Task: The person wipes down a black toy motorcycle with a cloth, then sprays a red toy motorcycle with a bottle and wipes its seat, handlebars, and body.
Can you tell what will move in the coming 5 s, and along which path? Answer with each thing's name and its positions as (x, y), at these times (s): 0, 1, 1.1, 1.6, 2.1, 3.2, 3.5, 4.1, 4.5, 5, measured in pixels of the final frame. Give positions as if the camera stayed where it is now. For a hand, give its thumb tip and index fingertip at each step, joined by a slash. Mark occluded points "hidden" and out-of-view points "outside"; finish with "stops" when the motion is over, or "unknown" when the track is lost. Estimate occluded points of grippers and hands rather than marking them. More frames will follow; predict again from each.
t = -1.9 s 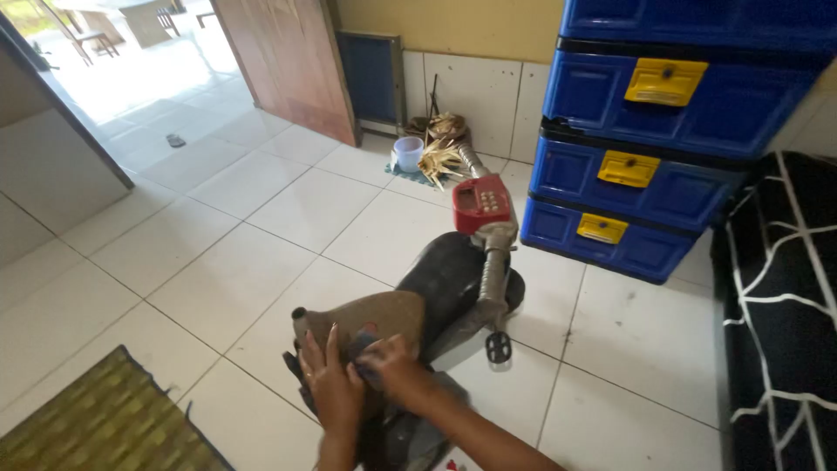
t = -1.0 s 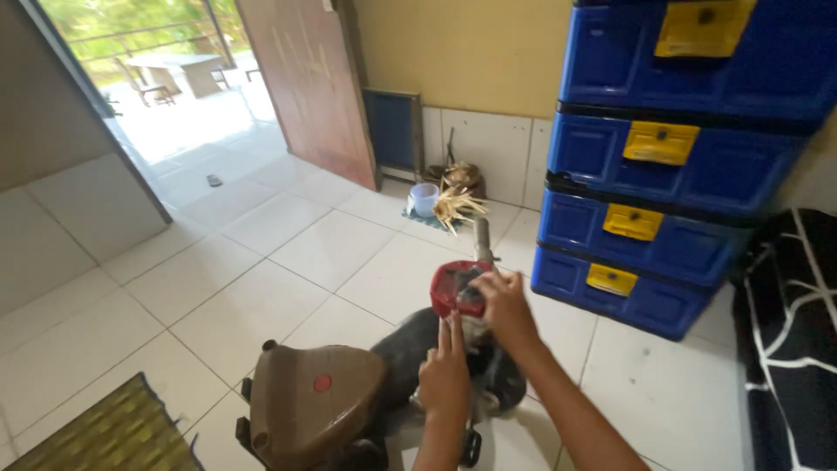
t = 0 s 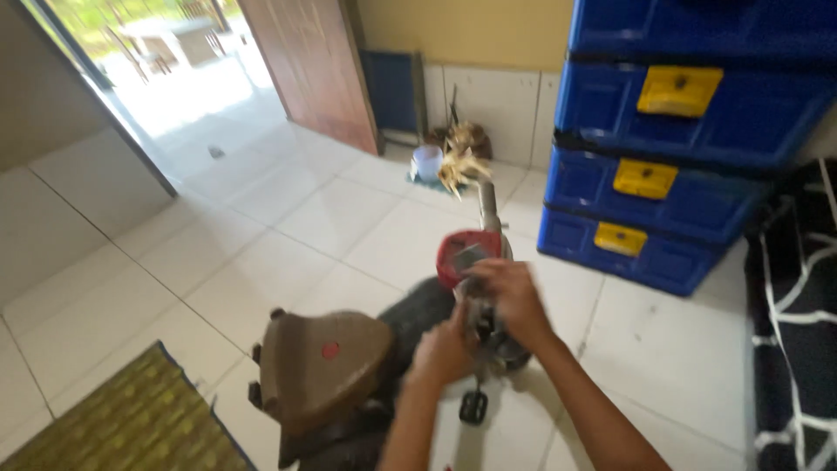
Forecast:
black toy motorcycle with brown seat: (395, 343) (411, 351) (397, 350) (267, 386) (261, 359) (205, 330) (215, 341) stops
gray cloth: (494, 321) (526, 385) (519, 376) (381, 291) outside (407, 403) (399, 434) outside outside outside
left hand: (472, 341)/(457, 287) (314, 372)/(277, 363) (298, 378)/(258, 369) (205, 459)/outside (237, 394)/(195, 384) (252, 344)/(202, 336) (222, 468)/(204, 455) outside outside outside
right hand: (488, 286)/(475, 273) (503, 344)/(515, 328) (492, 335)/(506, 320) (362, 285)/(371, 275) (275, 460)/(274, 393) (356, 367)/(357, 346) (335, 422)/(333, 383) outside/(452, 437) outside outside

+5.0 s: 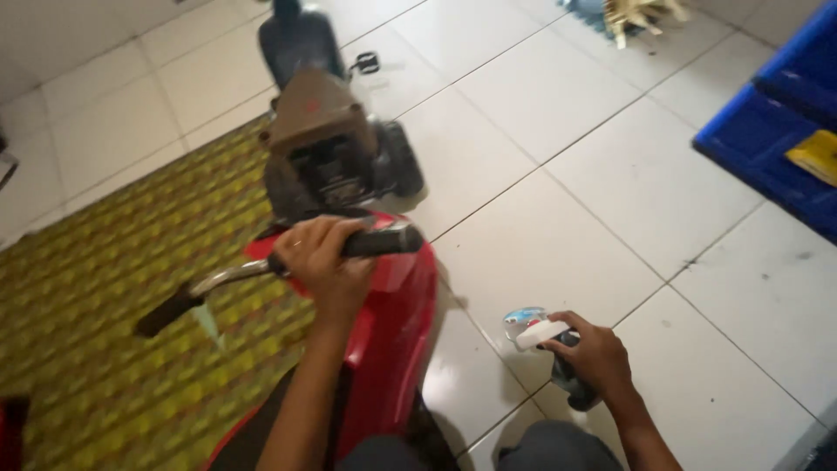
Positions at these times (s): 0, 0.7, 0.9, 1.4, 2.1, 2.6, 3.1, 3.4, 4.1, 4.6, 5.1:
red toy motorcycle: (377, 347) (544, 232) (561, 216) (568, 228) (558, 210) (559, 207) (553, 203) (561, 202) (573, 212) (578, 217) (568, 202)
gray cloth: (573, 377) (604, 377) (609, 385) (615, 385) (564, 366) (581, 364) (587, 373) (625, 368) (674, 408) (632, 453) (547, 248)
clear spray bottle with white trigger head: (531, 328) (597, 317) (597, 321) (590, 339) (576, 326) (533, 355) (537, 367) (576, 363) (676, 352) (692, 356) (692, 356)
left hand: (370, 237)/(363, 227) (746, 204)/(757, 179) (714, 170)/(725, 163) (627, 247)/(651, 157) (463, 259)/(450, 233) (464, 259)/(457, 235) (438, 259)/(443, 230) (445, 258)/(448, 231) (452, 261)/(451, 237) (458, 263)/(452, 239) (448, 262)/(443, 240)
right hand: (542, 342)/(555, 321) (588, 341)/(607, 324) (588, 344)/(608, 327) (596, 343)/(618, 319) (572, 327)/(629, 306) (586, 309)/(563, 275) (541, 323)/(523, 300) (594, 321)/(586, 302) (678, 348)/(730, 341) (636, 371)/(673, 371) (523, 236)/(529, 201)

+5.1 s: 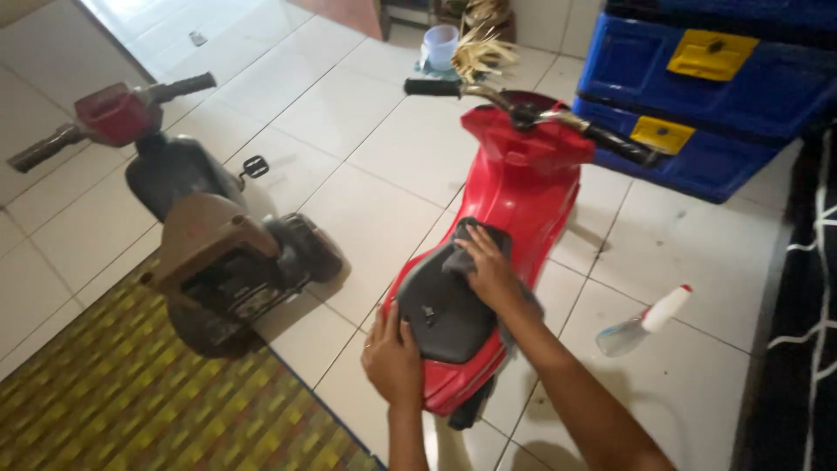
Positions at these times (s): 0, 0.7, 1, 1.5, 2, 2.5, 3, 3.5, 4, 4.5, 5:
red toy motorcycle: (487, 233) (489, 233) (488, 232) (489, 223) (482, 220) (484, 216) (498, 233) (487, 227) (483, 224) stops
gray cloth: (487, 277) (498, 322) (523, 291) (510, 293) (493, 296) (497, 303) (513, 325) (510, 302) (500, 291) (502, 266) (512, 256)
left hand: (405, 325)/(393, 306) (401, 320)/(395, 301) (401, 323)/(394, 304) (403, 320)/(397, 302) (393, 320)/(359, 300) (396, 320)/(384, 300) (394, 332)/(387, 310) (409, 326)/(399, 294) (401, 329)/(361, 303) (397, 336)/(366, 299) (397, 338)/(372, 297)
right hand: (463, 274)/(455, 242) (460, 380)/(446, 343) (516, 263)/(524, 234) (479, 267)/(465, 254) (408, 326)/(397, 317) (428, 314)/(413, 294) (454, 360)/(439, 345) (452, 303)/(436, 287) (420, 312)/(410, 303) (425, 256)/(421, 251) (460, 233)/(457, 223)

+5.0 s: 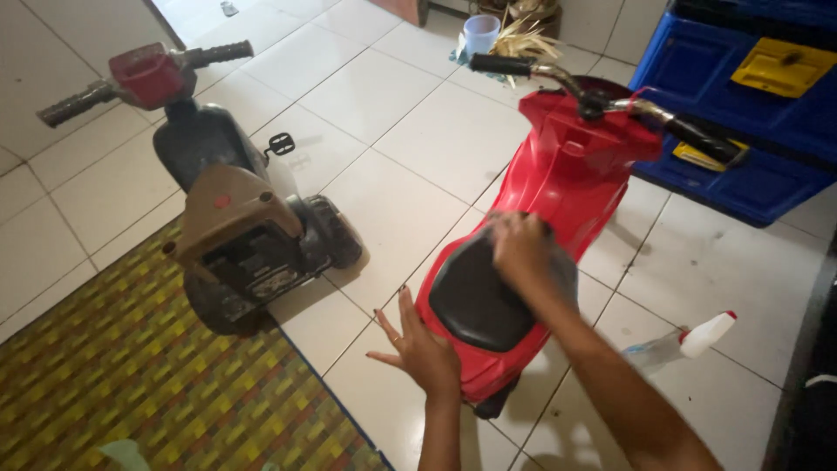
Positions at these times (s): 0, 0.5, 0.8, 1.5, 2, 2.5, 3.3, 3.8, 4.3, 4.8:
gray cloth: (552, 264) (554, 273) (496, 325) (548, 333) (539, 282) (554, 310) (525, 309) (527, 328) (526, 336) (528, 365)
left hand: (425, 337)/(405, 291) (425, 339)/(407, 290) (432, 335)/(428, 286) (461, 319)/(452, 293) (453, 318)/(435, 292) (432, 319)/(417, 288) (421, 333)/(392, 291) (425, 335)/(416, 295) (457, 315)/(452, 287) (447, 316)/(440, 294)
right hand: (499, 235)/(497, 224) (515, 256)/(507, 244) (510, 340)/(495, 331) (554, 267)/(555, 255) (537, 239)/(537, 229) (493, 311)/(478, 300) (483, 234)/(476, 223) (516, 274)/(506, 261) (537, 300)/(526, 292) (540, 354)/(527, 333)

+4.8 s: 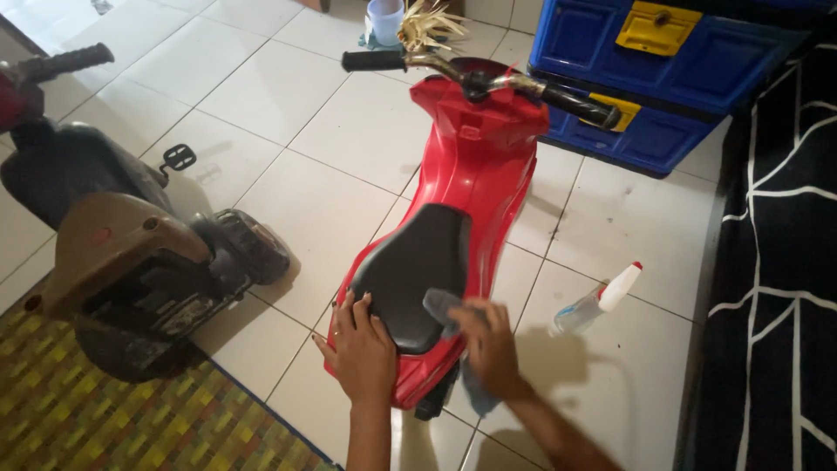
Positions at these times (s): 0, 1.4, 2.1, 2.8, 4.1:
red toy motorcycle: (445, 216) (435, 210) (428, 222) stops
gray cloth: (464, 347) (473, 228) (462, 262) (439, 330) (455, 310)
left hand: (375, 315)/(364, 294) (423, 353)/(348, 303) (428, 360)/(339, 305) (430, 364)/(354, 300) (418, 352)/(354, 302)
right hand: (474, 333)/(459, 315) (445, 218)/(434, 208) (380, 282)/(375, 274) (433, 309)/(417, 301) (436, 259)/(429, 251)

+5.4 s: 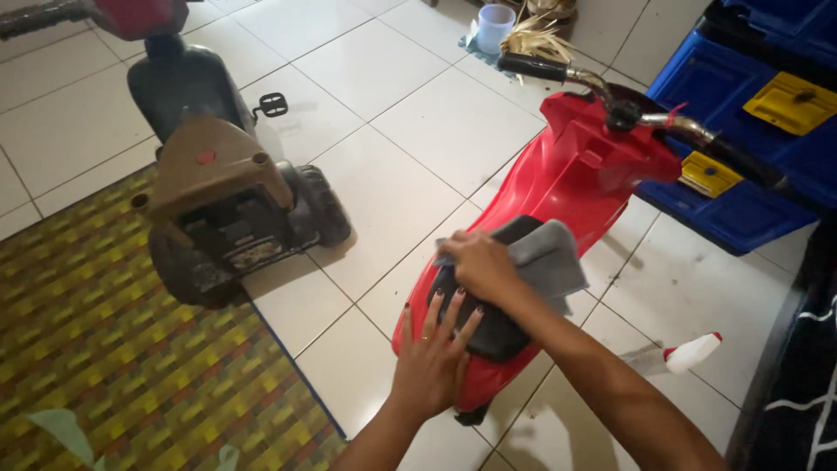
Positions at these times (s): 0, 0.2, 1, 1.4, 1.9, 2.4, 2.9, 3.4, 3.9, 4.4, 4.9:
red toy motorcycle: (530, 228) (528, 226) (529, 242) (529, 238) (533, 239) (533, 237) (534, 240) (529, 246) (529, 251) (530, 250) (554, 250)
gray cloth: (543, 262) (541, 268) (546, 311) (523, 347) (504, 375) (539, 358) (543, 351) (547, 343) (540, 353) (517, 397) (538, 341)
left hand: (467, 357)/(473, 309) (464, 357)/(466, 308) (469, 365)/(447, 306) (476, 369)/(444, 305) (480, 382)/(456, 306) (482, 372)/(455, 300) (485, 336)/(452, 295) (514, 338)/(486, 285) (509, 362)/(481, 295) (500, 360)/(475, 299) (524, 351)/(525, 308)
right hand: (462, 258)/(446, 246) (513, 224)/(496, 214) (527, 259)/(513, 245) (521, 298)/(500, 284) (519, 345)/(501, 336) (556, 338)/(549, 322) (558, 337)/(556, 323) (559, 306)/(556, 296) (547, 313)/(546, 302) (532, 375)/(530, 366) (544, 337)/(544, 333)

